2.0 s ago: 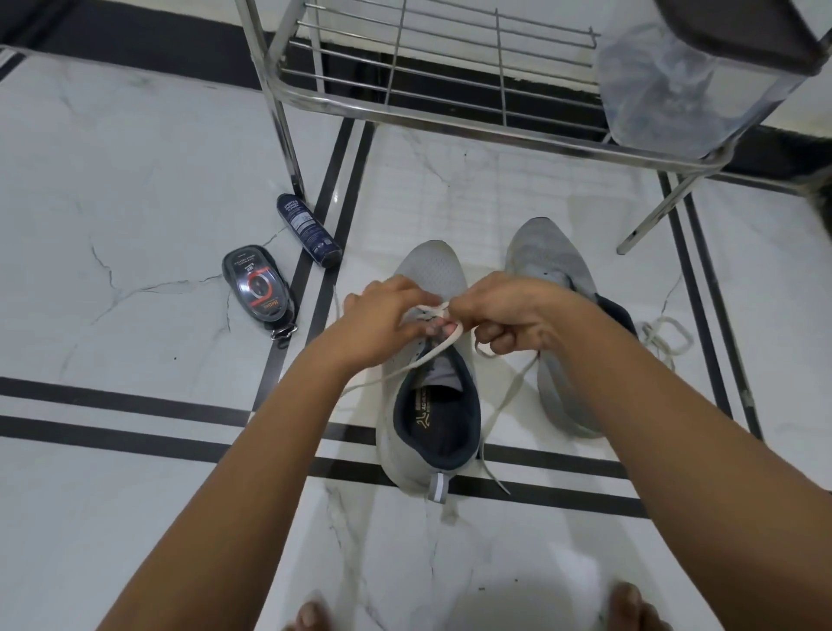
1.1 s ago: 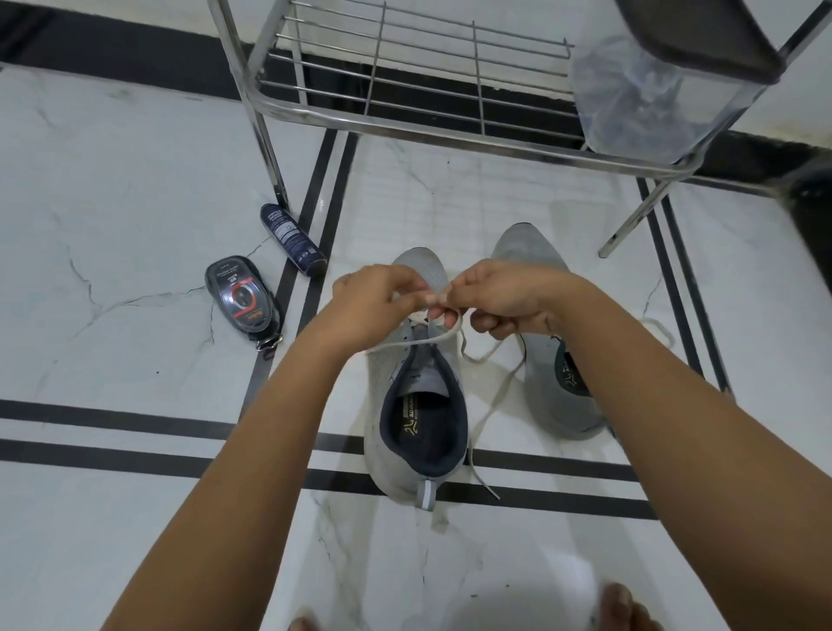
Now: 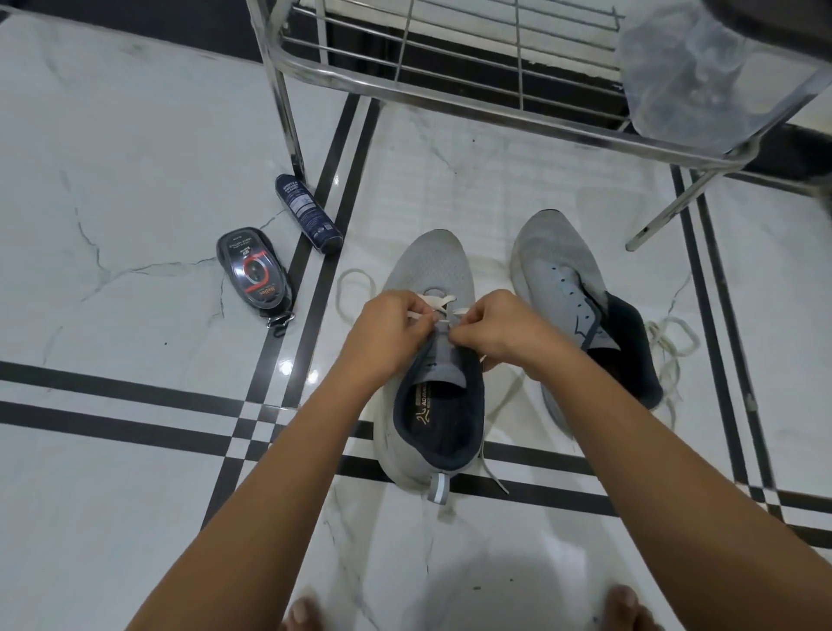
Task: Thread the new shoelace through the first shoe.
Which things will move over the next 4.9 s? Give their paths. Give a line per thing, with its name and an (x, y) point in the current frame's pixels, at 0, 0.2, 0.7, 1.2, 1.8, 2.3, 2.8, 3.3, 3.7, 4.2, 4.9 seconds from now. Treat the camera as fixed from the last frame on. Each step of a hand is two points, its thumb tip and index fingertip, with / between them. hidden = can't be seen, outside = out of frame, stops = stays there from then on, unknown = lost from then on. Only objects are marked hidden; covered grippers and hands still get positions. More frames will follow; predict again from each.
white shoelace: (439, 306) (443, 308) (448, 308) (454, 307) (462, 312) (461, 312) (458, 309) (463, 303) (452, 301) (443, 304) (439, 308)
left hand: (434, 309)/(431, 314) (438, 311)/(434, 318) (450, 314)/(450, 323) (484, 351)/(464, 325) (473, 354)/(456, 325) (463, 353)/(448, 324) (464, 334)/(448, 322) (457, 302)/(449, 310) (431, 293)/(438, 321) (412, 275)/(406, 312) (436, 294)/(421, 301)
right hand: (439, 333)/(455, 343) (472, 328)/(468, 336) (461, 322)/(463, 332) (519, 270)/(522, 272) (570, 236)/(593, 251) (507, 309)/(517, 315) (504, 276)/(490, 266) (454, 289)/(460, 308) (478, 264)/(487, 273) (497, 275)/(480, 266) (443, 301)/(440, 304)

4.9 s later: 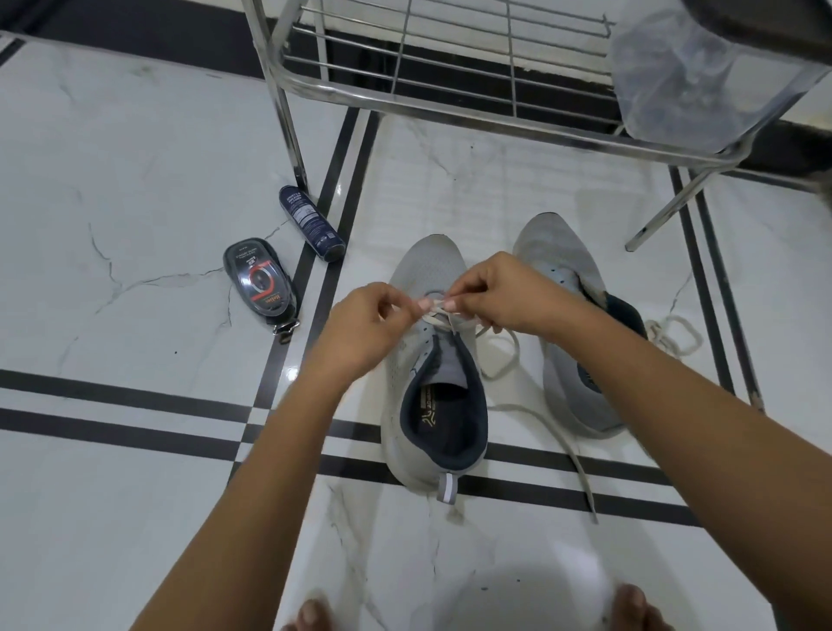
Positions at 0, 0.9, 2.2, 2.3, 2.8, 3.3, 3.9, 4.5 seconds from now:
white shoelace: (439, 312) (428, 306) (414, 315) (420, 314) (424, 312) (417, 313) (426, 305) (431, 312)
left hand: (436, 298)/(421, 306) (404, 319)/(407, 316) (338, 307)/(343, 308) (367, 311)/(364, 309) (391, 293)/(404, 285) (427, 307)/(429, 301) (389, 275)/(381, 290) (432, 297)/(421, 298)
right hand: (443, 305)/(440, 308) (425, 313)/(427, 316) (428, 328)/(430, 345) (437, 313)/(440, 326) (451, 308)/(467, 328) (419, 312)/(417, 325) (494, 282)/(484, 278) (430, 311)/(419, 285)

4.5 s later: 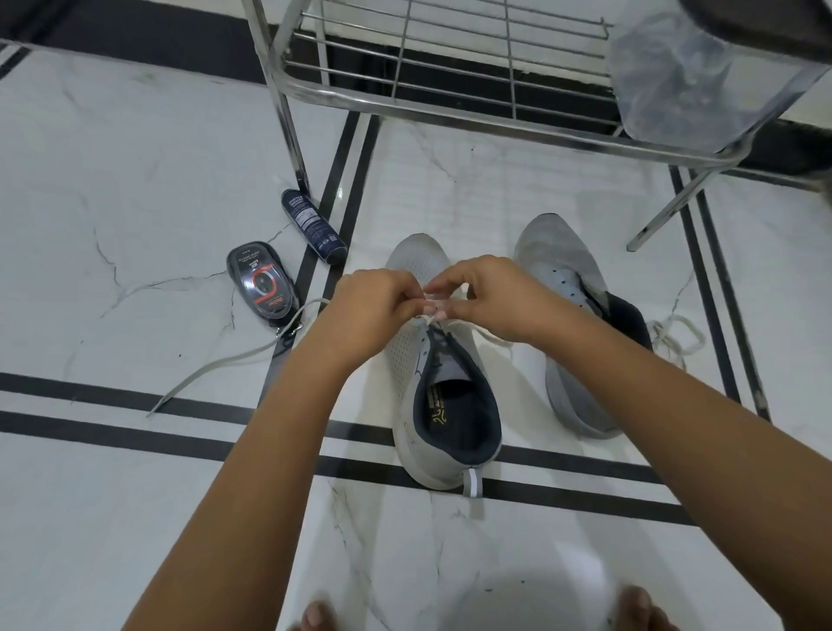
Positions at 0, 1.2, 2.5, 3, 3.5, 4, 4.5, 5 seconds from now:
white shoelace: (433, 314) (421, 316) (423, 312) (416, 322) (427, 311) (438, 317) (453, 329) (452, 312)
left hand: (434, 299)/(423, 299) (404, 346)/(413, 340) (403, 326)/(402, 334) (350, 314)/(354, 336) (411, 319)/(390, 322) (431, 310)/(434, 285) (473, 295)/(467, 295) (443, 304)/(445, 301)
right hand: (432, 312)/(421, 286) (430, 330)/(428, 330) (440, 344)/(442, 326) (452, 326)/(456, 329) (452, 307)/(456, 320) (435, 321)/(440, 328) (464, 307)/(470, 323) (469, 315)/(474, 331)

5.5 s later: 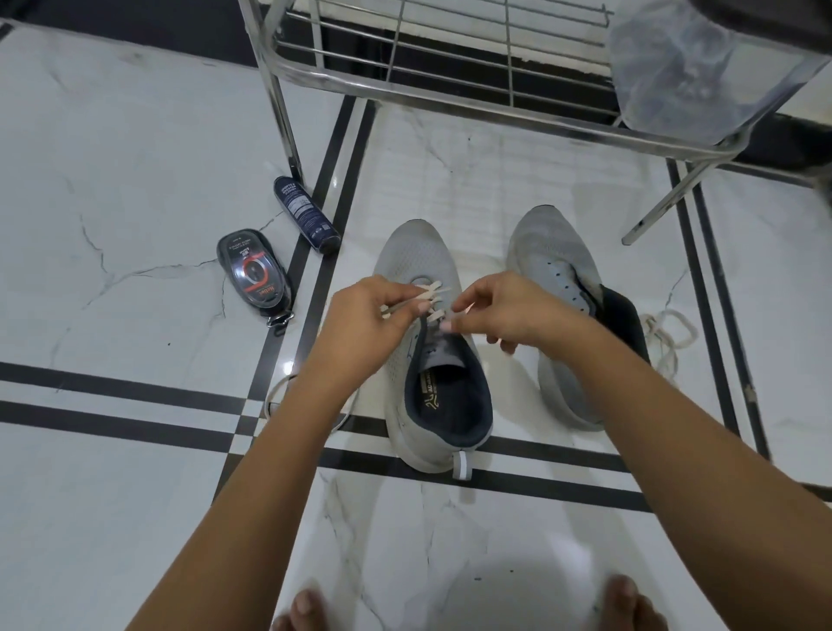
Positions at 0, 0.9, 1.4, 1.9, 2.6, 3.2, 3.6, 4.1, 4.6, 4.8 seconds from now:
white shoelace: (430, 302) (424, 299) (425, 301) (427, 302) (425, 296) (440, 307) (436, 303) (432, 301) (446, 314) (447, 301)
left hand: (425, 297)/(426, 285) (441, 316)/(432, 330) (449, 320)/(437, 330) (448, 313)/(442, 319) (442, 335)/(430, 314) (429, 324)/(414, 326) (428, 324)/(415, 330) (410, 314)/(400, 331) (445, 313)/(448, 287) (422, 296)/(423, 300)
right hand: (437, 327)/(450, 319) (470, 324)/(458, 321) (466, 325)/(459, 323) (467, 325)/(459, 324) (455, 311)/(458, 316) (552, 243)/(565, 248) (499, 280)/(512, 290) (466, 296)/(477, 321) (441, 314)/(451, 318) (472, 306)/(472, 325)

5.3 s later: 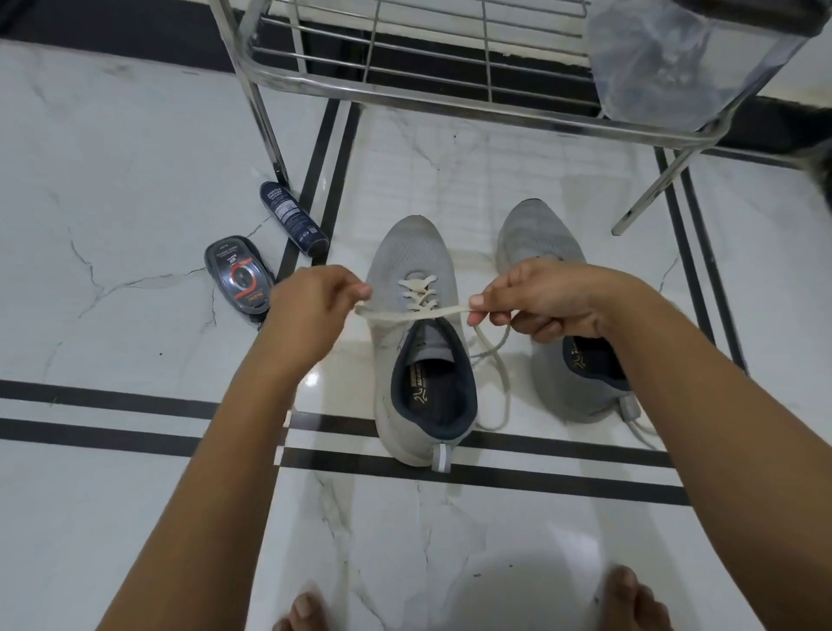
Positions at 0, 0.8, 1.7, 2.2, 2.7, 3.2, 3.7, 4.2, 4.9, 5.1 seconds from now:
white shoelace: (421, 307) (441, 301) (419, 295) (422, 291) (426, 295) (424, 292) (423, 294) (422, 287) (420, 291) (418, 301)
left hand: (375, 279)/(375, 281) (434, 301)/(436, 293) (438, 310)/(433, 306) (443, 320)/(423, 302) (413, 344)/(375, 306) (410, 327)/(390, 307) (419, 291)/(425, 269) (410, 302)/(406, 330) (386, 297)/(390, 309) (407, 288)/(409, 306)
right hand: (464, 306)/(470, 328) (439, 298)/(456, 313) (462, 322)/(460, 334) (462, 324)/(454, 328) (465, 310)/(464, 323) (471, 321)/(475, 335) (416, 294)/(416, 294) (430, 314)/(407, 272) (443, 299)/(435, 291) (403, 300)/(391, 287)

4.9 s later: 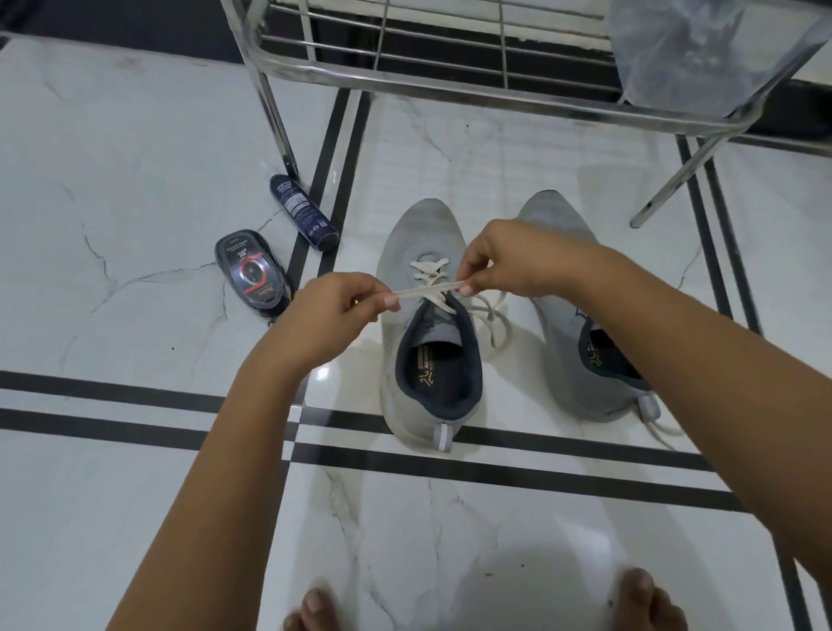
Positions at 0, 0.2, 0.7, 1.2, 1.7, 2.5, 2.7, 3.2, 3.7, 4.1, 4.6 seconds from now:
white shoelace: (432, 286) (430, 296) (428, 281) (425, 277) (425, 290) (430, 286) (426, 287) (436, 249) (437, 264) (429, 270) (429, 274)
left hand: (397, 292)/(401, 304) (418, 284)/(420, 302) (404, 309)/(410, 313) (399, 304)/(401, 306) (270, 270)/(285, 268) (379, 292)/(389, 300) (367, 287)/(380, 295) (449, 251)/(455, 256) (433, 263)/(436, 270) (435, 262)/(437, 279) (419, 264)/(425, 276)
right hand: (455, 294)/(447, 286) (414, 296)/(402, 282) (435, 300)/(431, 304) (418, 302)/(416, 304) (445, 314)/(465, 316) (464, 304)/(476, 323) (456, 303)/(465, 329) (414, 281)/(408, 286) (432, 268)/(440, 254) (448, 283)/(428, 285) (447, 237)/(437, 235)

